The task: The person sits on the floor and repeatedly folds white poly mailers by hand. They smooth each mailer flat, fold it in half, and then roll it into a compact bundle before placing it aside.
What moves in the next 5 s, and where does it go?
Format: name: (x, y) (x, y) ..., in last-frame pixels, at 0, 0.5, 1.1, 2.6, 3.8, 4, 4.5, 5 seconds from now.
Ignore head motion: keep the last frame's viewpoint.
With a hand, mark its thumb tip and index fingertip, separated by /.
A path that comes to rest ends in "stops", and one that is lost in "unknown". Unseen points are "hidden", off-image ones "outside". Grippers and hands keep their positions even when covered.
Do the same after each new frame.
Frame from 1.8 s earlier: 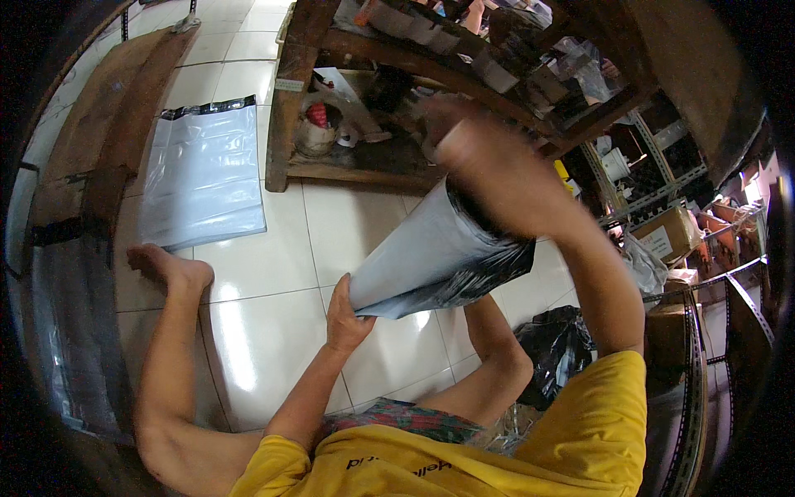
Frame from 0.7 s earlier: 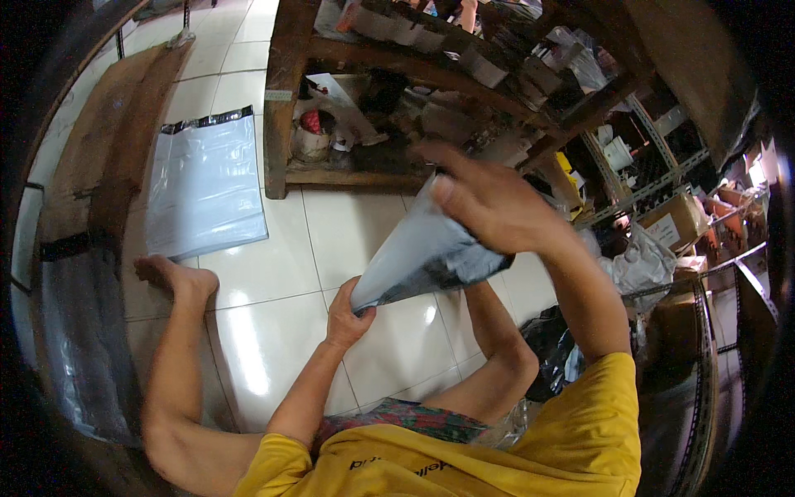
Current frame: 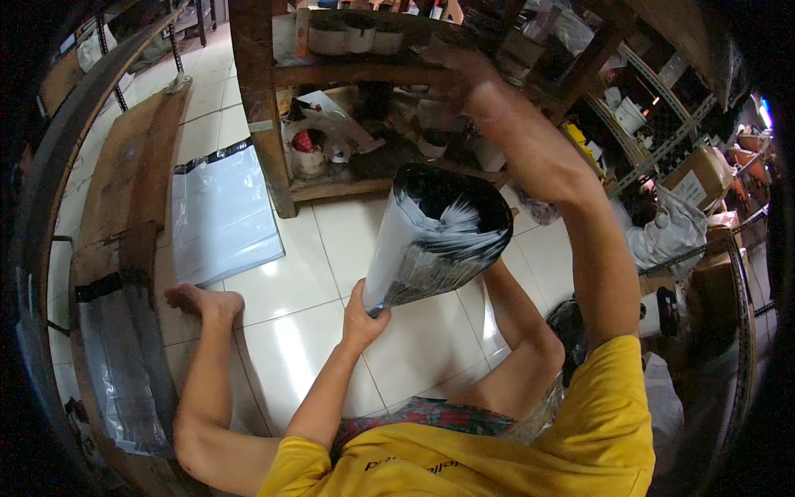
bundle of white poly mailers with black strips: (435, 239) (417, 255) (413, 263) (366, 300) (377, 301) (380, 294) (391, 300) (378, 310)
left hand: (386, 307)/(365, 276) (385, 307)/(362, 272) (386, 309)/(364, 275) (367, 329)/(346, 298) (393, 330)/(377, 293) (395, 329)/(380, 292) (402, 329)/(394, 296) (372, 332)/(341, 308)
right hand: (402, 166)/(398, 118) (428, 204)/(422, 121) (357, 183)/(351, 120) (370, 302)/(373, 292) (388, 307)/(392, 303) (391, 305)/(391, 302) (408, 315)/(413, 305) (406, 315)/(416, 311)

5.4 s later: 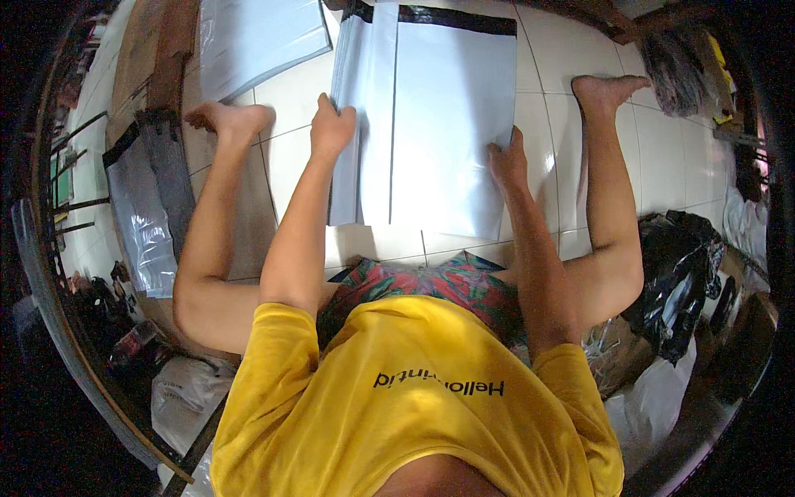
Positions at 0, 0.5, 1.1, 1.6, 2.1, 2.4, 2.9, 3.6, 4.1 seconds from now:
bundle of white poly mailers with black strips: (422, 122) (422, 119) (442, 121) stops
left hand: (357, 105)/(321, 93) (339, 109)/(321, 102) (361, 133)/(350, 121) (357, 133)/(348, 120) (357, 153)/(352, 156) (359, 159)/(353, 151) (418, 208)/(417, 168) (416, 246)/(429, 210) (392, 246)/(401, 201)
right hand: (487, 143)/(507, 126) (495, 145)/(506, 122) (521, 140)/(530, 118) (521, 140)/(531, 119) (522, 142)/(534, 132) (518, 144)/(530, 138) (497, 174)/(492, 152) (420, 228)/(425, 185) (494, 209)/(502, 172)

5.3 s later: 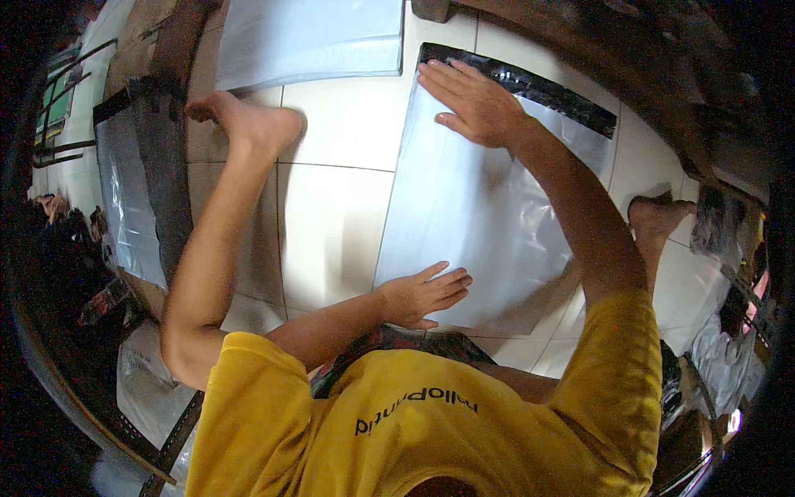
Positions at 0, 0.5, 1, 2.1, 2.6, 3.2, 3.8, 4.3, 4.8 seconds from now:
bundle of white poly mailers with black strips: (491, 193) (491, 193) (491, 193) (496, 198) (422, 286) (279, 16) (336, 4) (335, 16) (332, 20)
stack of white poly mailers with black strips: (313, 31) (313, 31) (313, 31) (313, 31) (313, 31) (313, 31) (313, 31) (313, 31) (295, 85)
left hand: (432, 327)/(462, 292) (432, 323)/(458, 288) (435, 324)/(466, 283) (429, 181)/(425, 162) (325, 251)/(318, 211) (205, 17)/(213, 9) outside outside outside
right hand: (436, 118)/(420, 75) (493, 252)/(477, 215) (567, 160)/(571, 130) (565, 229)/(579, 212) (548, 350)/(563, 311) outside outside outside outside

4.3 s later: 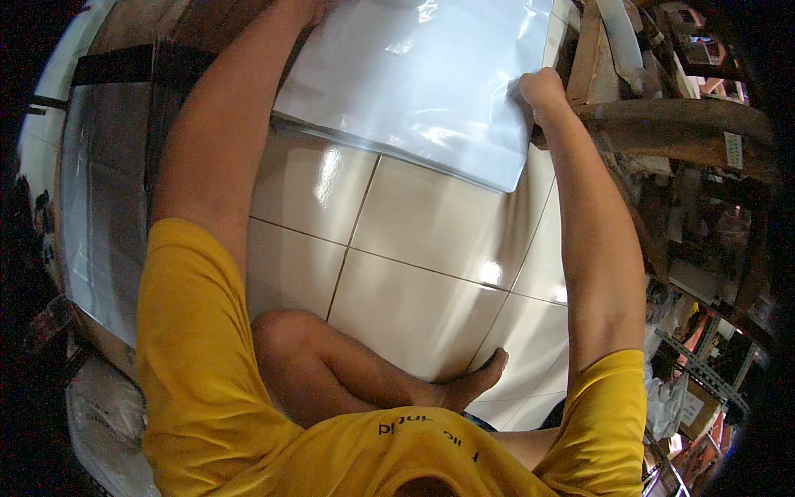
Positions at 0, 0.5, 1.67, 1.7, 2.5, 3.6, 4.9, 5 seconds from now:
bundle of white poly mailers with black strips: (420, 72) (413, 74) (412, 81) (415, 89) (482, 273) (496, 276) stops
stack of white poly mailers with black strips: (391, 153) (387, 153) (407, 104) (409, 111) (455, 262) hidden hidden hidden
left hand: outside outside/(339, 0) (324, 68)/(314, 55) (321, 82)/(312, 69) (458, 335)/(458, 332) (409, 300)/(394, 283) (505, 312)/(516, 279) (515, 353)/(530, 321)
right hand: (518, 78)/(528, 81) (514, 82)/(526, 82) (508, 92)/(517, 81) (508, 97)/(517, 85) (548, 219)/(535, 191) (579, 269)/(589, 265) (500, 341)/(532, 319) (501, 341)/(532, 319)

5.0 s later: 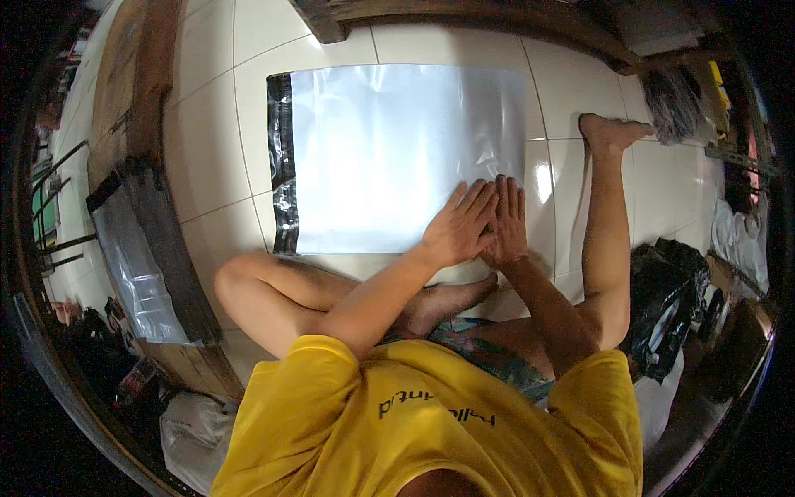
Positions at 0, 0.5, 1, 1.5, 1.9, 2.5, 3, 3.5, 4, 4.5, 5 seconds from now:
bundle of white poly mailers with black strips: (396, 159) (396, 159) (396, 159) (396, 159) (396, 159) (405, 153) (407, 154) (385, 165) (394, 165) (374, 179) (373, 131)
left hand: (490, 228)/(487, 186) (373, 208)/(345, 173) (372, 212)/(345, 178) (484, 127)/(465, 85) (371, 99)/(346, 70) (310, 155)/(279, 152) (306, 152)/(297, 148) (321, 170)/(321, 168) (343, 170)/(351, 171) (364, 173)/(349, 171) (366, 182)/(340, 162)
right hand: (469, 222)/(488, 184) (473, 219)/(490, 182) (468, 118)/(489, 80) (472, 127)/(486, 86) (472, 126)/(485, 85) (505, 163)/(516, 154) (516, 159)/(525, 144) (451, 164)/(478, 134) (464, 158)/(484, 132) (399, 171)/(430, 128) (418, 173)/(450, 112)

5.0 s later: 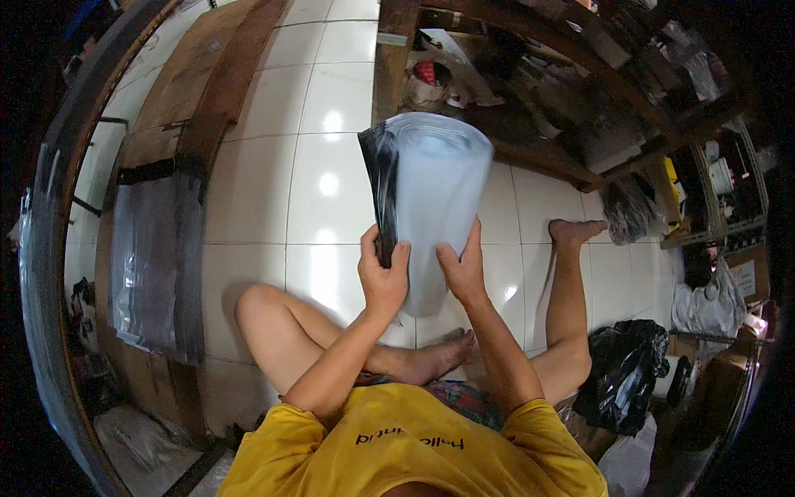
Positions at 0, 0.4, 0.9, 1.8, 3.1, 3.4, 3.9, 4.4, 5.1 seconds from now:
bundle of white poly mailers with black strips: (425, 205) (431, 227) (425, 219) (427, 240) (436, 225) (439, 216) (430, 217) (434, 212) (436, 211)
left hand: (402, 244)/(383, 229) (401, 274)/(374, 239) (398, 281)/(374, 243) (409, 279)/(370, 229) (404, 276)/(364, 223) (404, 275)/(368, 225) (402, 272)/(369, 225) (397, 271)/(369, 228) (385, 269)/(370, 233)
right hand: (439, 243)/(461, 210) (492, 269)/(500, 203) (336, 282)/(343, 153) (336, 180)/(359, 83) (352, 140)/(371, 62) (420, 138)/(433, 64) (418, 262)/(433, 140) (432, 187)/(457, 88) (470, 148)/(504, 71)

